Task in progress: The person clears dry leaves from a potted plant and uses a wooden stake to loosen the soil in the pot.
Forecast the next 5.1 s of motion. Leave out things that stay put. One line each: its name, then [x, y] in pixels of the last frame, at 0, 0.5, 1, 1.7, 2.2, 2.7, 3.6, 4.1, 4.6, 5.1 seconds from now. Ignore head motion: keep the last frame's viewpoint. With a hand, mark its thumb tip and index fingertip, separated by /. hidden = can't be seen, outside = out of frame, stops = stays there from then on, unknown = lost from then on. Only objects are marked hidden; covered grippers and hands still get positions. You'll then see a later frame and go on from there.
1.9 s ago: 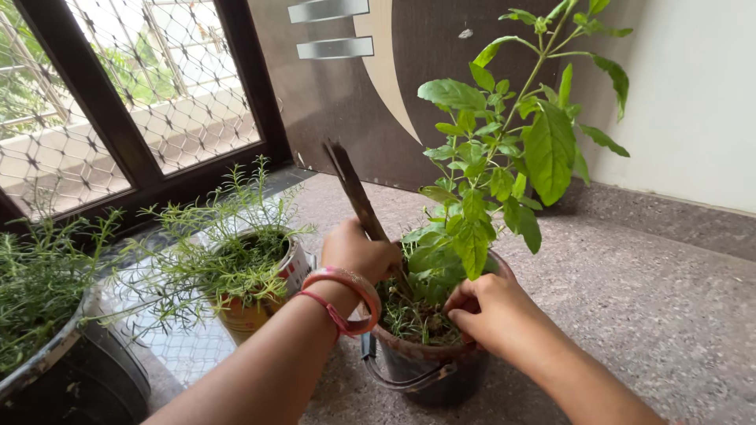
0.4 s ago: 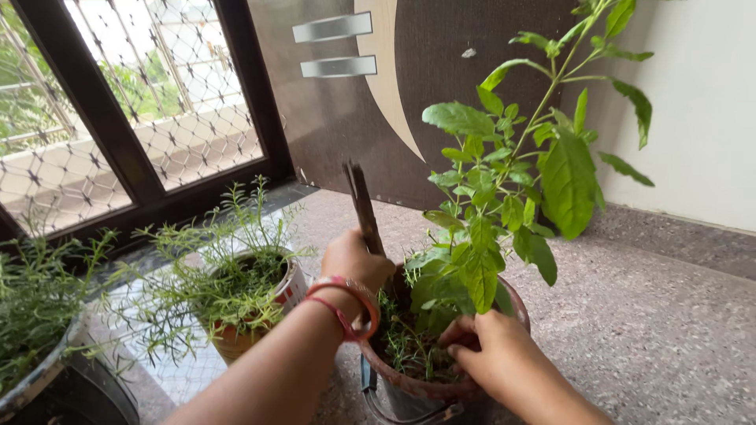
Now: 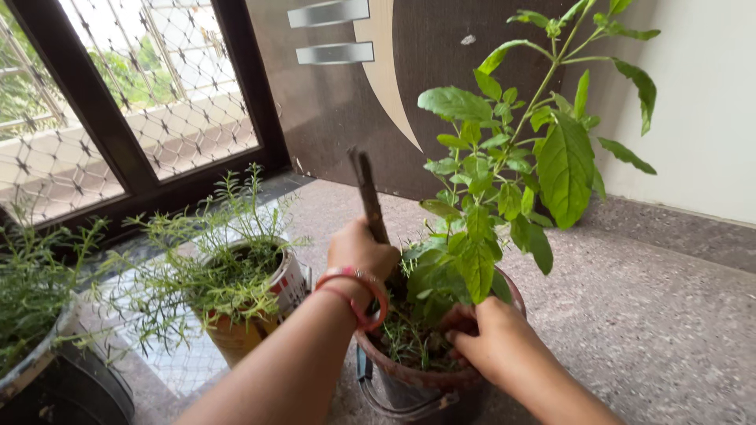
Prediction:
wooden stake: [376, 224] [388, 227] [381, 211] [392, 229] [380, 244] [375, 254] [402, 271] [409, 275] [410, 282] [409, 247]
left hand: [387, 251]/[383, 240] [390, 257]/[390, 241] [401, 250]/[396, 245] [405, 278]/[394, 271] [405, 287]/[400, 280] [410, 294]/[403, 290] [433, 307]/[423, 297] [442, 308]/[433, 294] [448, 308]/[439, 297] [451, 286]/[443, 284]
right hand: [450, 336]/[449, 329] [454, 339]/[450, 324] [473, 324]/[474, 313] [473, 330]/[477, 320] [470, 330]/[476, 319] [474, 325]/[482, 315] [474, 319]/[483, 308] [500, 313]/[493, 303] [502, 314]/[495, 305] [501, 304]/[499, 297]

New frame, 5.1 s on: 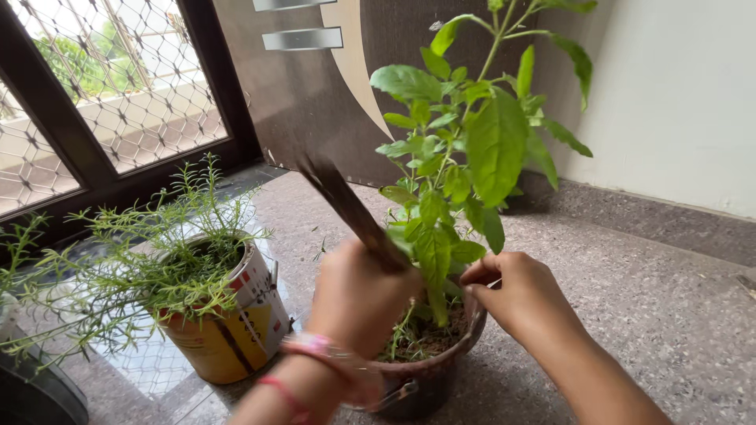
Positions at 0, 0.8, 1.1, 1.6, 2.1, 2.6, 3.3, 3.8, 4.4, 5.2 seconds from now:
wooden stake: [370, 236] [336, 262] [314, 235] [310, 237] [323, 257] [280, 206] [296, 236] [313, 251] [313, 260] [309, 253]
left hand: [413, 274]/[406, 272] [356, 287]/[353, 277] [348, 267]/[340, 266] [341, 268]/[335, 268] [357, 296]/[350, 296] [315, 256]/[305, 257] [323, 284]/[313, 282] [331, 294]/[323, 296] [337, 297]/[326, 301] [338, 294]/[330, 302]
right hand: [467, 291]/[466, 285] [391, 340]/[384, 317] [382, 344]/[384, 315] [402, 339]/[406, 315] [409, 336]/[407, 324] [370, 342]/[353, 323] [376, 356]/[360, 342] [370, 329]/[373, 322] [378, 338]/[377, 328] [377, 341]/[379, 323]

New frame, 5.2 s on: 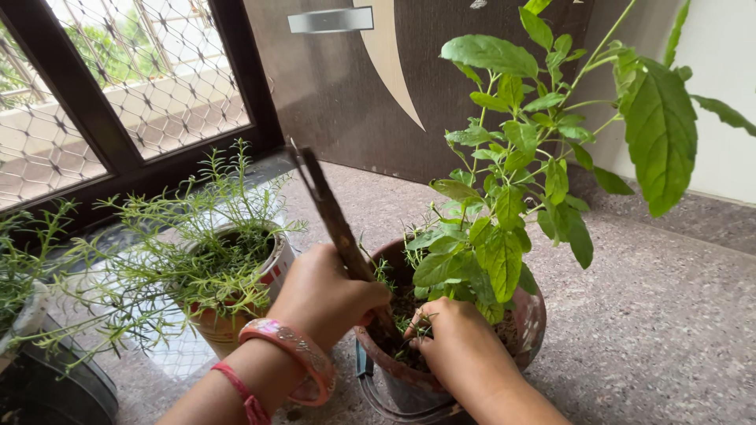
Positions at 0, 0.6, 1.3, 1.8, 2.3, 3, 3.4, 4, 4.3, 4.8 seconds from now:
wooden stake: [348, 248] [351, 252] [356, 231] [368, 223] [339, 248] [299, 163] [365, 212] [381, 227] [383, 223] [350, 210]
left hand: [380, 294]/[371, 303] [376, 292]/[361, 296] [368, 277]/[360, 273] [387, 251]/[365, 251] [370, 276]/[363, 263] [349, 220]/[335, 212] [387, 246]/[379, 240] [401, 247]/[401, 241] [404, 246]/[403, 237] [388, 230]/[373, 229]
right hand: [416, 344]/[418, 325] [414, 345]/[414, 331] [414, 345]/[411, 316] [407, 336]/[409, 311] [412, 331]/[417, 308] [414, 339]/[425, 304] [525, 309]/[512, 301] [532, 305]/[509, 279] [532, 310]/[510, 282] [535, 307]/[517, 285]

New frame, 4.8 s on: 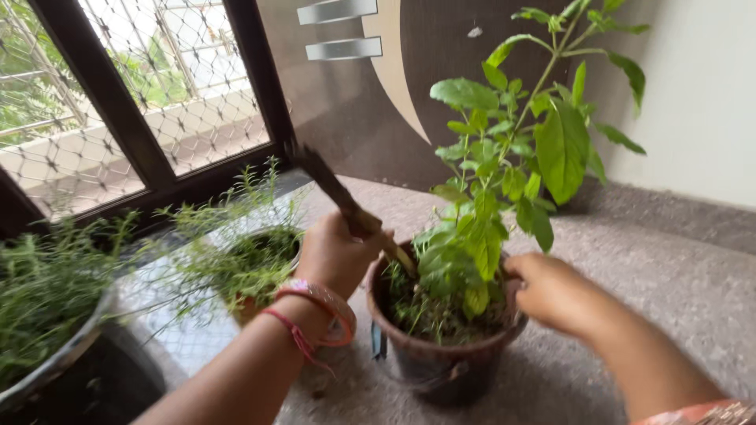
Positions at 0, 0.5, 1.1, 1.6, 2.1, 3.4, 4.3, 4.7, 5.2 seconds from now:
wooden stake: [356, 215] [431, 205] [436, 223] [431, 237] [453, 227] [441, 233] stops
left hand: [387, 231]/[375, 230] [425, 236]/[415, 222] [384, 275]/[400, 265] [393, 267]/[400, 271] [417, 304]/[427, 305] [409, 299]/[414, 302] [405, 295]/[409, 297] [410, 304]/[409, 305] [405, 299]/[407, 303]
right hand: [514, 294]/[500, 277] [436, 239]/[419, 197] [429, 230]/[426, 201] [425, 241]/[424, 226] [451, 230]/[448, 213] [433, 246]/[435, 225] [436, 243]/[435, 227] [432, 243]/[434, 218] [433, 239]/[436, 219]

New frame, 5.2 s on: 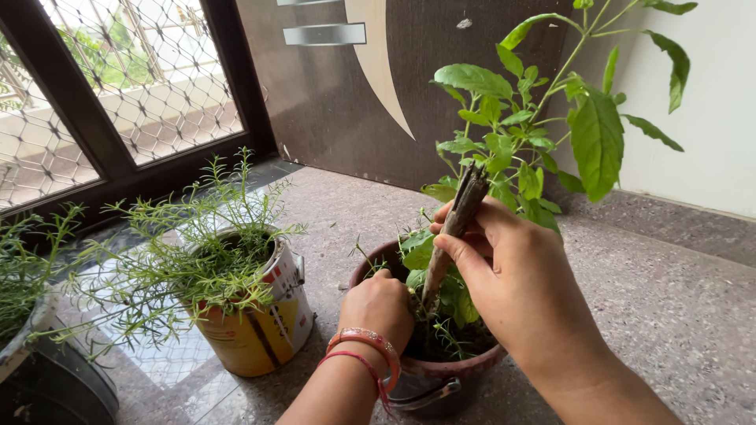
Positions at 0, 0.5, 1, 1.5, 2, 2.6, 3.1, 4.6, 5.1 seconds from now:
wooden stake: [450, 235] [452, 235] [451, 239] [447, 244] [465, 238] [449, 239] [442, 235] [418, 254] [435, 243]
left hand: [397, 304]/[399, 309] [393, 295]/[397, 293] [398, 300]/[405, 304] [400, 305]/[408, 303] [398, 303]/[409, 299] [391, 291]/[402, 287] [384, 282]/[389, 284] [378, 275]/[376, 268] [375, 286]/[375, 269]
right hand: [442, 243]/[444, 220] [444, 248]/[442, 222] [440, 249]/[441, 226] [438, 251]/[439, 225] [454, 246]/[457, 223] [444, 245]/[444, 222] [432, 248]/[434, 219] [418, 259]/[417, 240] [432, 248]/[429, 233]

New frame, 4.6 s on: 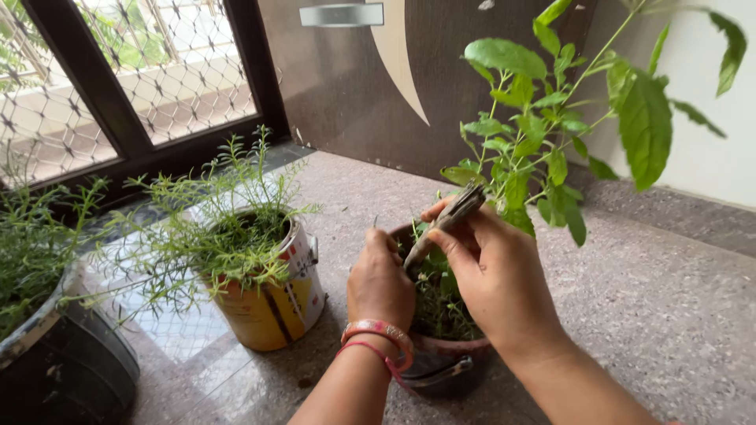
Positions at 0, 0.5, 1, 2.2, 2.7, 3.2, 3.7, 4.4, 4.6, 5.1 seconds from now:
wooden stake: [436, 230] [453, 220] [459, 220] [461, 211] [453, 214] [455, 220] [458, 214] [457, 216] [484, 202] [464, 225]
left hand: [391, 255]/[389, 248] [387, 266]/[388, 250] [398, 276]/[403, 260] [390, 279]/[401, 261] [390, 273]/[397, 257] [387, 267]/[397, 257] [390, 266]/[395, 251] [388, 265]/[400, 256] [392, 280]/[409, 278] [395, 300]/[413, 293]
right hand: [436, 235]/[434, 217] [450, 225]/[447, 210] [456, 228]/[453, 208] [457, 217]/[454, 203] [449, 221]/[445, 205] [449, 225]/[445, 207] [453, 219]/[447, 196] [452, 218]/[448, 197] [477, 202]/[474, 187] [456, 223]/[459, 203]

